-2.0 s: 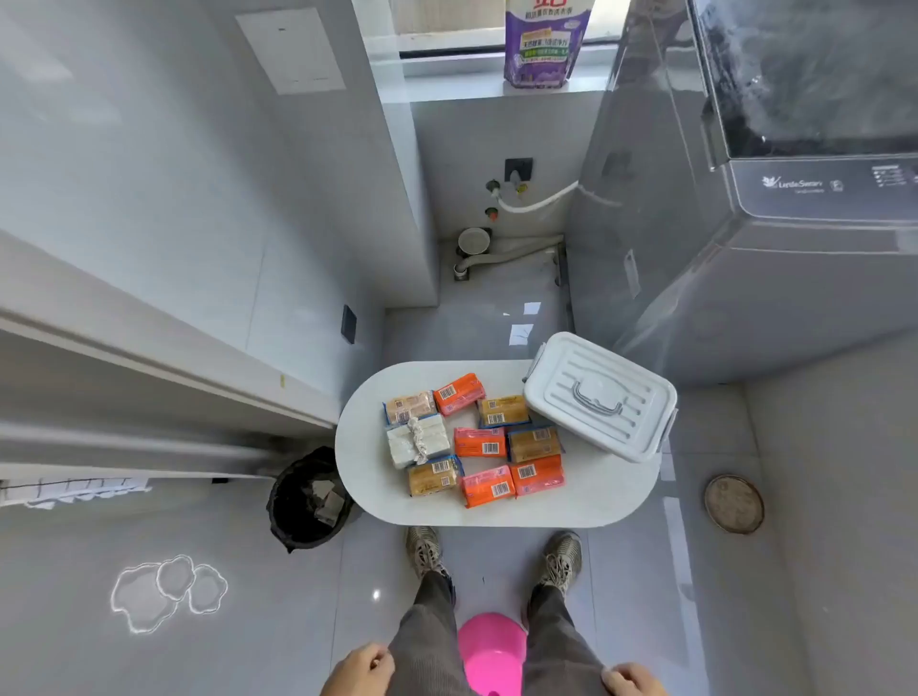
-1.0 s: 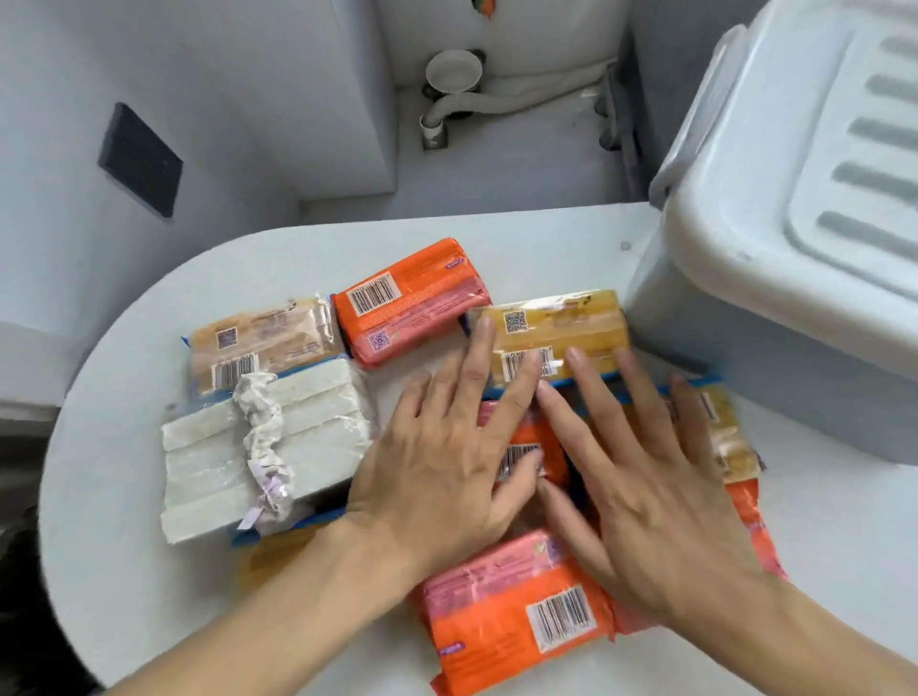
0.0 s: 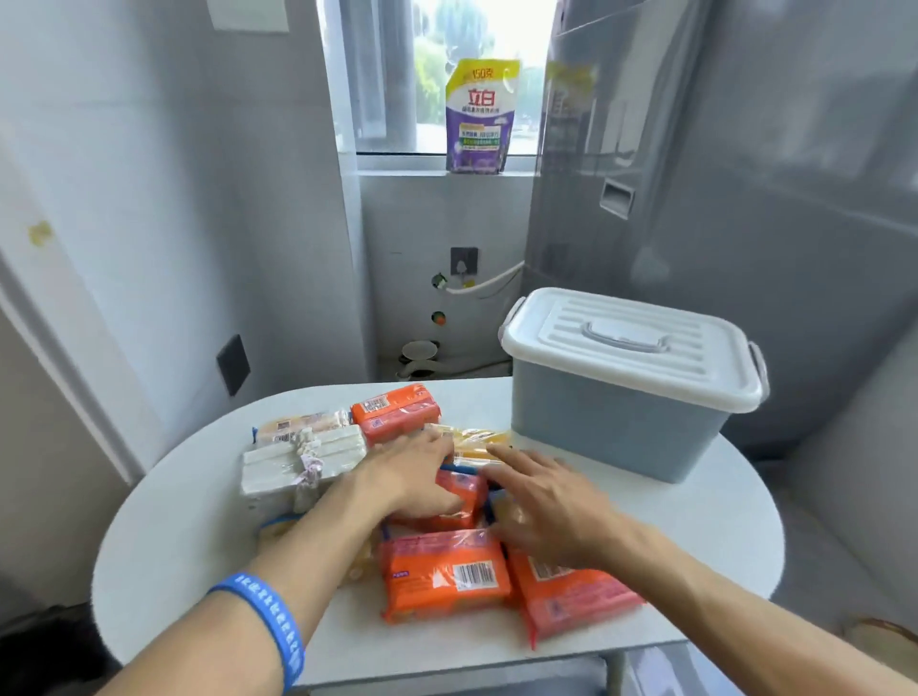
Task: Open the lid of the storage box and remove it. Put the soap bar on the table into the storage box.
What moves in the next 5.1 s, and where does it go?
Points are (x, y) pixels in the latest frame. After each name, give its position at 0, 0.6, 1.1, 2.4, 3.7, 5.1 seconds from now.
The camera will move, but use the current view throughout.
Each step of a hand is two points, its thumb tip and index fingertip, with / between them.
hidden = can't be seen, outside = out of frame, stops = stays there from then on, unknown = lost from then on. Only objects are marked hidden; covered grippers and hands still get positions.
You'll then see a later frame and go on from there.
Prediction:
white lid with grey handle: (631, 344) (631, 344) (631, 344) (606, 337) (688, 299) (602, 460)
light blue storage box: (610, 420) (610, 420) (610, 420) (610, 420) (610, 420) (519, 314)
left hand: (463, 494)/(451, 463) (521, 303)/(514, 324) (515, 304)/(513, 303) (603, 384)/(600, 348) (597, 401)/(593, 340) (509, 334)/(522, 320)
right hand: (492, 523)/(477, 468) (605, 387)/(607, 359) (593, 389)/(600, 360) (718, 352)/(739, 379) (670, 342)/(691, 304) (645, 433)/(649, 397)

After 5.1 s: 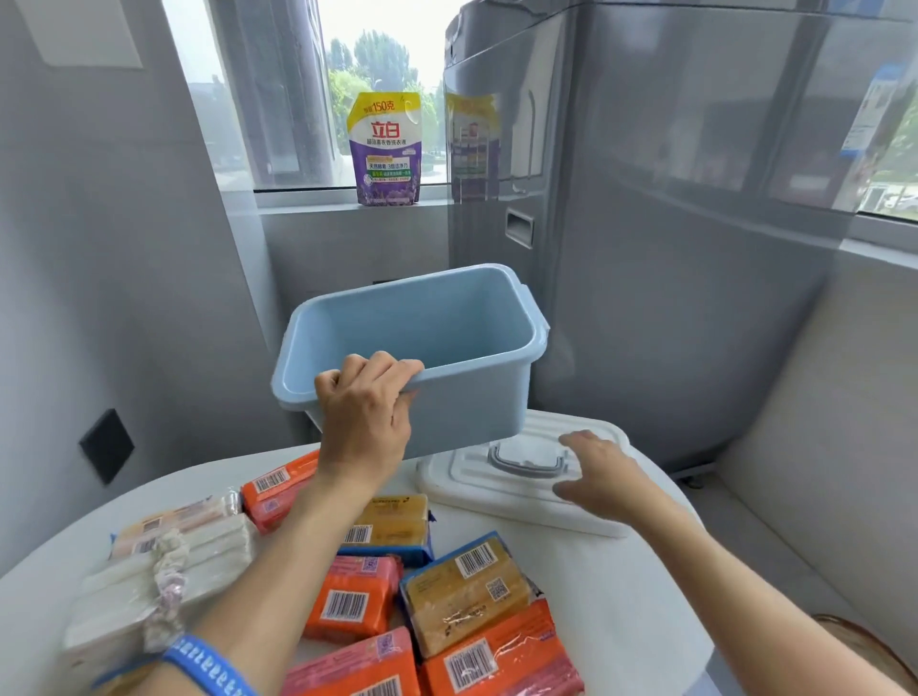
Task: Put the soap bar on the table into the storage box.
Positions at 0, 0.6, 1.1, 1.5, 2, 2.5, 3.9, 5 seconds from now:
light blue storage box: (416, 366) (548, 421) (547, 422) (544, 422) (548, 433) stops
orange wrapped soap bar: (499, 660) (499, 660) (499, 660) (499, 660) (499, 660) (527, 672) (574, 412) hidden
yellow soap bar in blue-edged wrapper: (465, 591) (465, 591) (465, 591) (465, 591) (465, 591) (474, 579) (491, 400) (484, 425)
left hand: (407, 390)/(419, 373) (502, 401)/(487, 368) (451, 374)/(422, 353) (445, 377)/(419, 359) (460, 535)/(460, 517) (489, 617)/(487, 553) (489, 414)/(471, 403) (468, 391)/(475, 383)
right hand: (570, 476)/(572, 433) (652, 396)/(656, 365) (651, 394)/(659, 364) (655, 401)/(657, 369) (496, 629)/(499, 596) outside/(508, 637) (576, 421)/(576, 413) (550, 429)/(535, 406)

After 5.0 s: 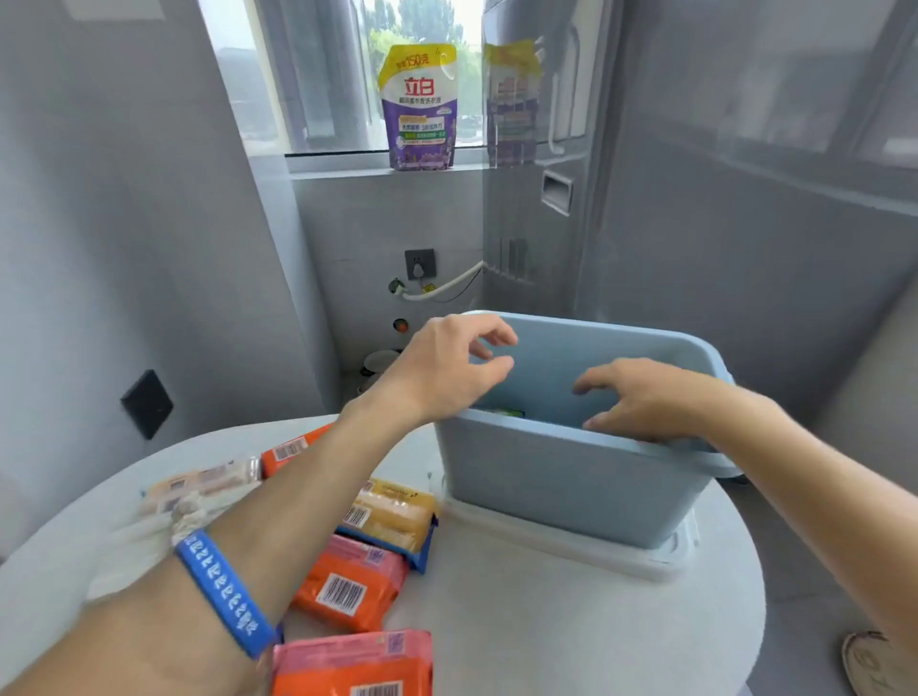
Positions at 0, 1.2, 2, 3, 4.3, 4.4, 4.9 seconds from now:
orange wrapped soap bar: (353, 667) (454, 561) (613, 352) (571, 428) hidden hidden hidden
orange wrapped soap bar: (349, 581) (349, 581) (349, 581) (349, 581) (385, 506) (388, 497) (552, 341)
orange wrapped soap bar: (294, 451) (294, 451) (294, 451) (294, 451) (305, 421) (286, 418) (379, 326)
yellow soap bar in blue-edged wrapper: (387, 518) (377, 497) (487, 316) (504, 404) (481, 395) stops
left hand: (487, 372)/(495, 363) (385, 527)/(380, 469) (521, 325)/(505, 317) (488, 397)/(501, 392) (298, 389)/(329, 404) (275, 390)/(329, 411) (392, 303)/(417, 304)
right hand: (577, 417)/(563, 390) (446, 534)/(413, 538) (589, 336)/(600, 331) (580, 445)/(557, 431) (378, 467)/(347, 496) (383, 464)/(337, 498) (530, 311)/(541, 301)

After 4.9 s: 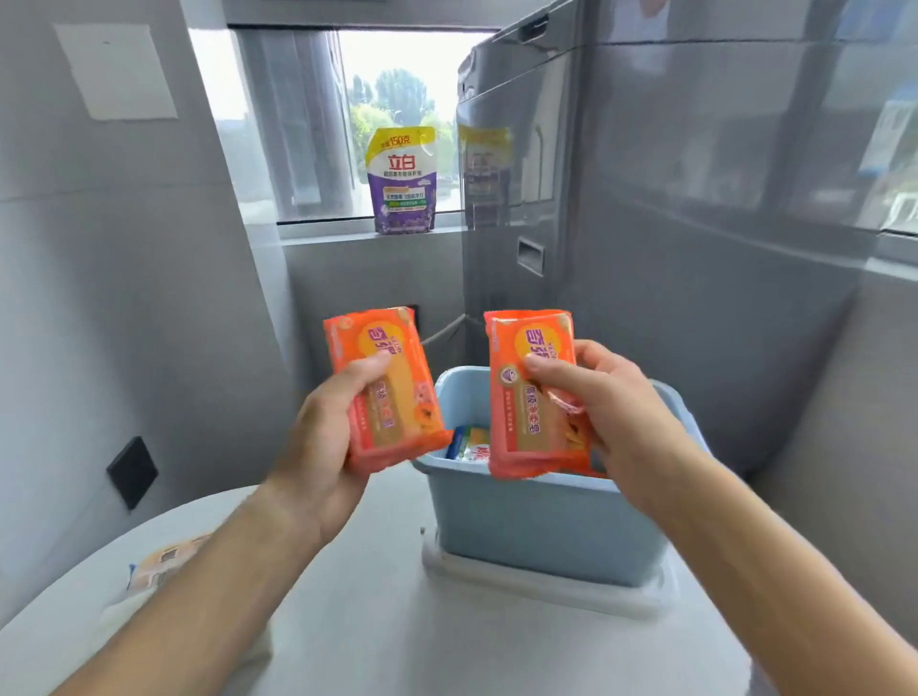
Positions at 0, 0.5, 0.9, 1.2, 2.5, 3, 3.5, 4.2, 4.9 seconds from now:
orange wrapped soap bar: (536, 393) (581, 447) (605, 460) (609, 476) (606, 457) (606, 457) (606, 457) hidden hidden
orange wrapped soap bar: (384, 387) (533, 438) (543, 461) (544, 462) (529, 454) stops
yellow soap bar in blue-edged wrapper: hidden hidden hidden hidden outside (291, 548) (567, 380) (605, 450) (593, 460)
pale soap bar in blue-edged wrapper: (165, 561) (165, 561) (165, 561) (165, 561) (219, 542) (211, 415) (436, 380) (492, 435) (478, 439)
left hand: (396, 367)/(417, 366) (552, 452)/(515, 442) (531, 469)/(545, 433) (531, 472)/(536, 446) (185, 568)/(189, 536) (162, 398)/(235, 401) (458, 378)/(437, 372) (460, 424)/(473, 412) (457, 430)/(457, 430)
right hand: (516, 369)/(524, 358) (576, 446)/(585, 422) (596, 435)/(583, 430) (609, 469)/(587, 481) outside/(258, 653) (352, 531)/(304, 548) (558, 356)/(552, 375) (628, 438)/(598, 421) (568, 451)/(537, 444)

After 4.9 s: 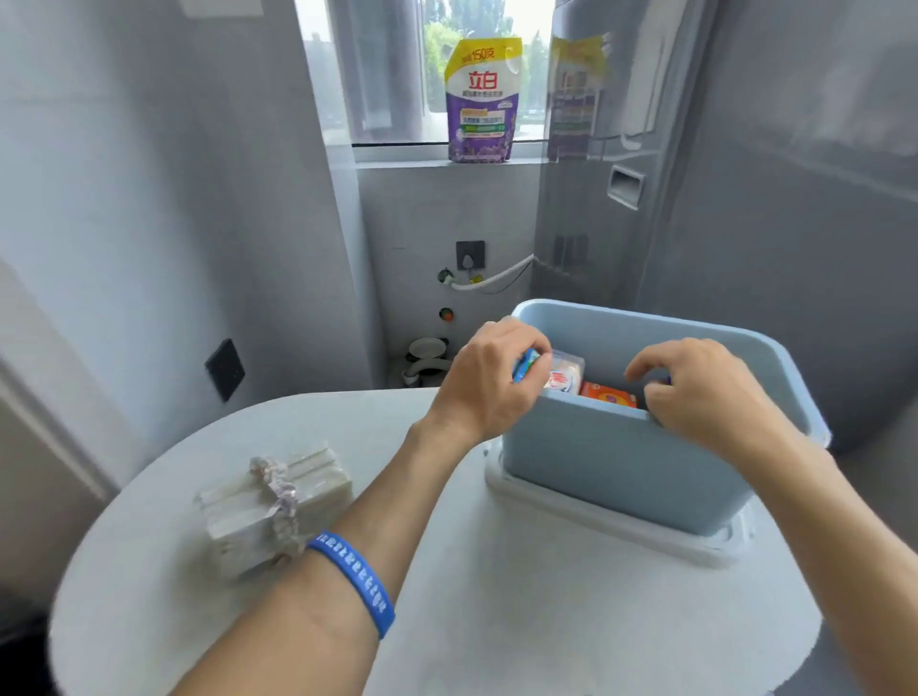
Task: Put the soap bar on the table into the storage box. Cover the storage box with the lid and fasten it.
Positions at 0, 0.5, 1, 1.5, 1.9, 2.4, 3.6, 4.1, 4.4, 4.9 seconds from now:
white lid with grey handle: (610, 521) (610, 521) (610, 521) (610, 521) (610, 521) (610, 521) (610, 521) (610, 521) (643, 486) (691, 405)
light blue storage box: (645, 423) (645, 423) (645, 423) (645, 423) (645, 423) (645, 423) (406, 428) (390, 421) (395, 424) (361, 471)
yellow soap bar in blue-edged wrapper: (583, 395) (488, 391) stops
white soap bundle in clear plastic: (275, 508) (279, 512) (270, 512) (398, 318) (634, 334) (635, 370) (393, 382) stops
left hand: (538, 357)/(538, 358) (255, 460)/(221, 476) (280, 491)/(271, 458) (408, 298)/(396, 285) (535, 358)/(547, 356) (531, 369)/(545, 362) (296, 415)/(295, 393) (489, 434)/(461, 418) (493, 432)/(465, 418) (446, 416)/(483, 397)
right hand: (652, 392)/(618, 382) (333, 514)/(311, 451) (294, 549)/(292, 454) (408, 374)/(452, 283) (621, 326)/(672, 318) (597, 364)/(656, 387) (522, 386)/(523, 371) (565, 530)/(583, 481) (596, 535)/(625, 484) (652, 404)/(678, 370)

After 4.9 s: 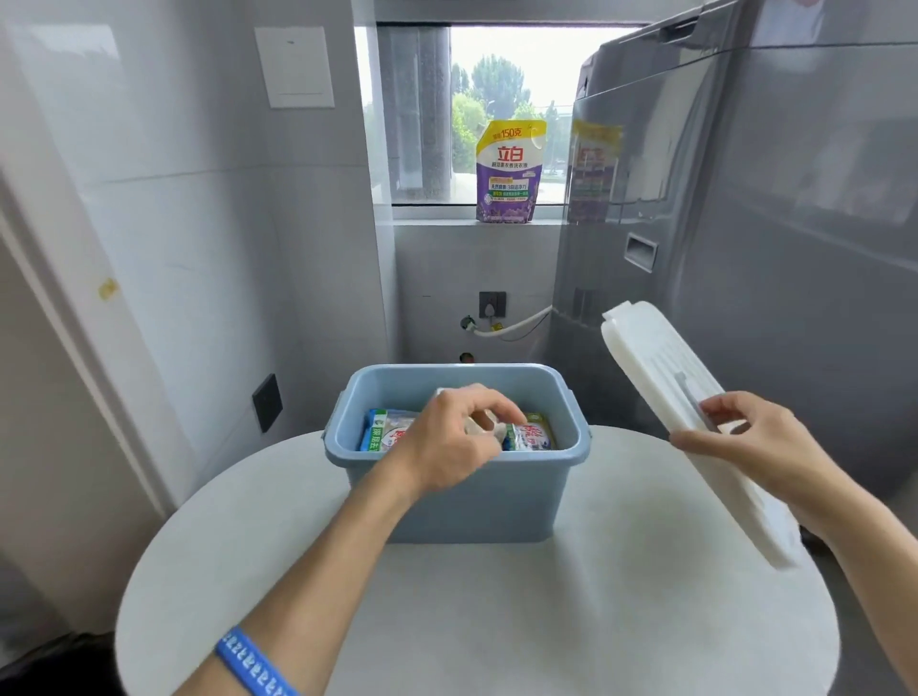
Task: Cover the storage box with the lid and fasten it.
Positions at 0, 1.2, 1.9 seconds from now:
white lid with grey handle: (699, 428) (453, 408) (457, 409)
left hand: (489, 446)/(521, 430) (352, 416)/(347, 425) (353, 416)/(351, 436)
right hand: (670, 442)/(692, 415) (550, 406)/(569, 432) (568, 402)/(570, 414)

